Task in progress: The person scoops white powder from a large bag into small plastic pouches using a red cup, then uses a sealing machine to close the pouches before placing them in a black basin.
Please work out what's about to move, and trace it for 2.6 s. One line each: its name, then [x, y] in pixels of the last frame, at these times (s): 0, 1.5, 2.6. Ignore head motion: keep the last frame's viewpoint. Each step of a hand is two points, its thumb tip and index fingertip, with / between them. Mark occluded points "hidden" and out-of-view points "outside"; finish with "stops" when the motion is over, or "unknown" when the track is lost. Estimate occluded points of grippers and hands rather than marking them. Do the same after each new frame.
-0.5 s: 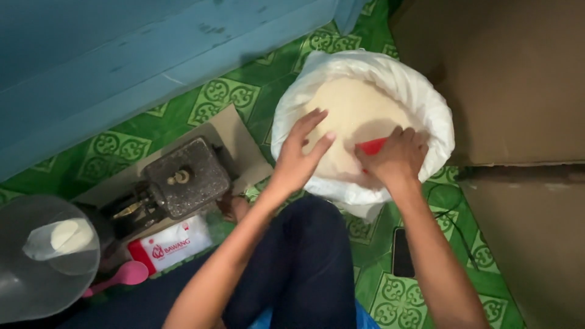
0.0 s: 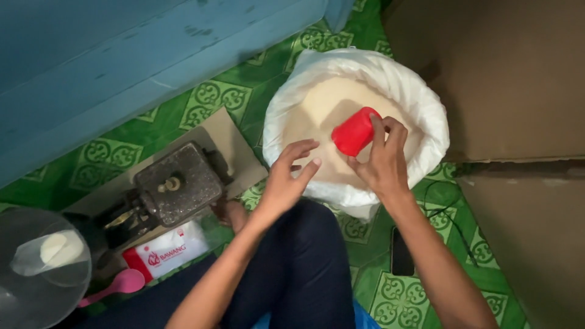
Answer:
red plastic cup: [356, 132] [178, 199] outside
left hand: [320, 161]/[317, 145] outside [52, 280]/[27, 270]
right hand: [353, 159]/[374, 115] [183, 214]/[191, 182] [28, 279]/outside

